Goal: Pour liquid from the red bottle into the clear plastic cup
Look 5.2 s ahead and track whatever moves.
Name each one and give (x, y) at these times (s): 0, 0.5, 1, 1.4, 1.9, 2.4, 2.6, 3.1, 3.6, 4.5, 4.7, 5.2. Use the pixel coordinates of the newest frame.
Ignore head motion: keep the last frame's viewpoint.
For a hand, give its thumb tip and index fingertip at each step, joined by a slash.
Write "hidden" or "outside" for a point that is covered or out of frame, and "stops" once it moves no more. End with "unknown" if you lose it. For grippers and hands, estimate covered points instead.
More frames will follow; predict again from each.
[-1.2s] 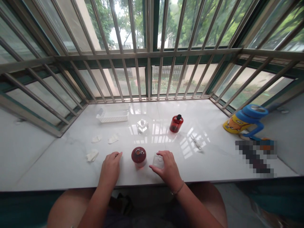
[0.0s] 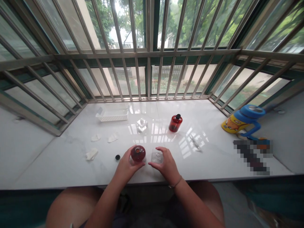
red plastic bottle: (138, 155) (145, 168) (165, 173) (165, 180) (178, 170) (178, 169) (178, 167) (171, 164) (171, 161) (172, 159) stops
clear square plastic cup: (157, 158) (158, 156) (158, 156) (158, 156) (158, 156) (157, 157) (154, 158) (150, 169) stops
left hand: (143, 162)/(136, 146) (151, 178)/(142, 158) (171, 191)/(163, 163) (166, 194)/(165, 170) (151, 157)/(149, 160) (158, 164)/(154, 149) (157, 165)/(151, 151) (155, 179)/(149, 157) (156, 178)/(149, 158) (156, 178)/(150, 159) stops
right hand: (151, 162)/(157, 149) (150, 183)/(157, 160) (158, 182)/(167, 162) (160, 194)/(164, 165) (169, 177)/(179, 160) (170, 176)/(181, 159) (170, 174)/(180, 157) (171, 167)/(171, 152) (173, 162)/(168, 151) (173, 159)/(166, 151) stops

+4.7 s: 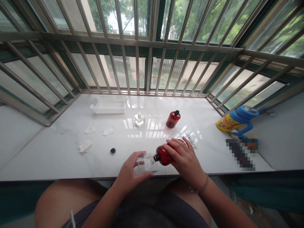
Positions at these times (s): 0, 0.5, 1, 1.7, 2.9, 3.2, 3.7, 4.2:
red plastic bottle: (169, 153) (169, 153) (169, 152) (170, 151) (171, 150) stops

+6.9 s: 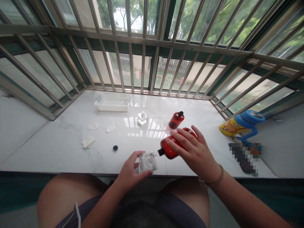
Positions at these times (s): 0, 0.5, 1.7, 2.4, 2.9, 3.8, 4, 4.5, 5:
red plastic bottle: (178, 144) (178, 143) (178, 139) (179, 137) (178, 135) (179, 133) (179, 133) (178, 131) (177, 130)
clear square plastic cup: (148, 162) (148, 162) (149, 160) (151, 158) (150, 158) stops

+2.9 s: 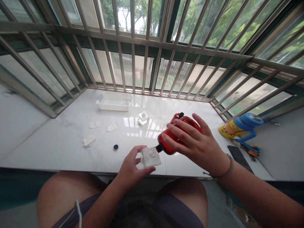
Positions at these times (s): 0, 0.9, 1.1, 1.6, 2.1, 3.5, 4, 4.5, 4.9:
red plastic bottle: (180, 136) (180, 133) (180, 133) (179, 131) (179, 130) (178, 129) (177, 128) (176, 128) (174, 132)
clear square plastic cup: (151, 157) (151, 157) (151, 156) (151, 156) (151, 155) hidden (155, 152) stops
right hand: (177, 139)/(164, 138) (176, 137)/(163, 138) (176, 136)/(163, 136) (175, 135)/(162, 139) (175, 135)/(161, 138) (173, 133)/(159, 141) (174, 133)/(158, 142) (174, 133)/(157, 142) (173, 136)/(159, 138)

